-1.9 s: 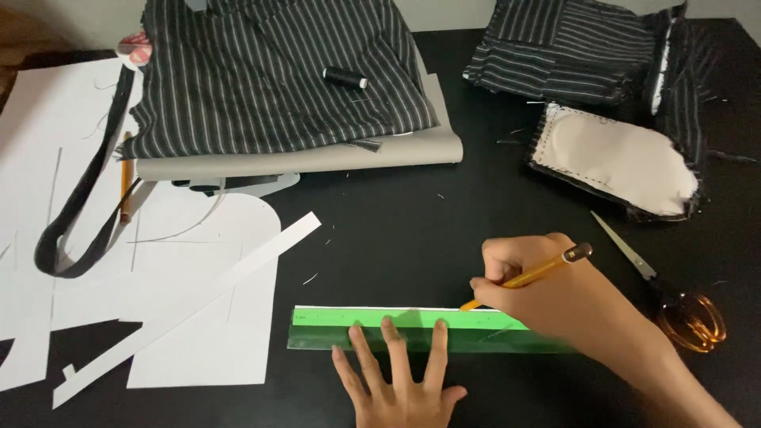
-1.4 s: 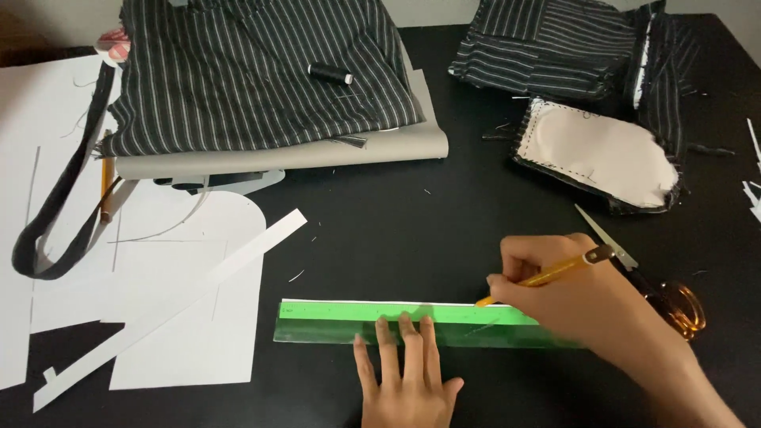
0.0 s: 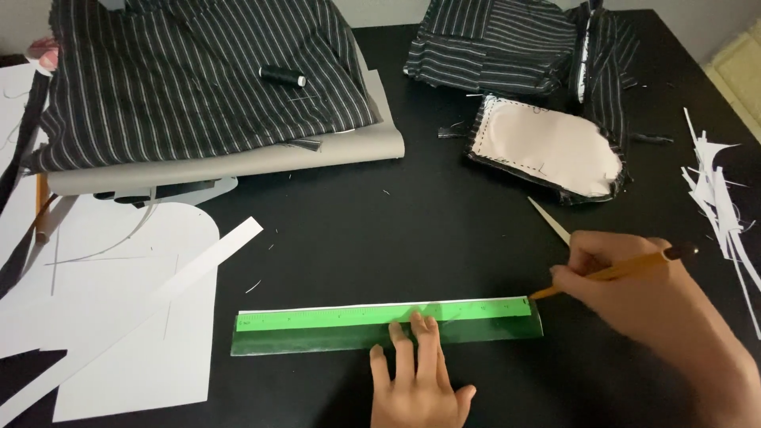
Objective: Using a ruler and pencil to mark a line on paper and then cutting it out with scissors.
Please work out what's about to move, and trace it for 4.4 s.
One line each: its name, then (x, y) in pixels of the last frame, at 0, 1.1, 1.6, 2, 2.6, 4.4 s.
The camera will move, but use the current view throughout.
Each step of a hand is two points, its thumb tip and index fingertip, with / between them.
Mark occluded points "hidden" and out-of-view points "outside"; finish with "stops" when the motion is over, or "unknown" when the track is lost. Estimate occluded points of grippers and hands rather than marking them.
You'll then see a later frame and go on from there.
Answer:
green transparent ruler: (386, 327) (377, 354) (386, 374) outside (321, 398) (346, 288)
long orange pencil: (609, 273) (463, 235) stops
straight white paper strip: (384, 313) (385, 337) (403, 351) (378, 328) (394, 325) (362, 213)
amber-handled scissors: (564, 233) (564, 233) (564, 233) (564, 233) (564, 233) (599, 263)
left hand: (483, 371)/(423, 317) (443, 386)/(432, 394) (424, 423)/(414, 414) outside/(405, 421) (394, 407)/(391, 414) (380, 313)/(369, 228)
right hand: (560, 277)/(599, 287) (436, 348)/(435, 331) (434, 353)/(468, 339) (436, 341)/(442, 321) (449, 343)/(448, 332) (620, 294)/(618, 263)

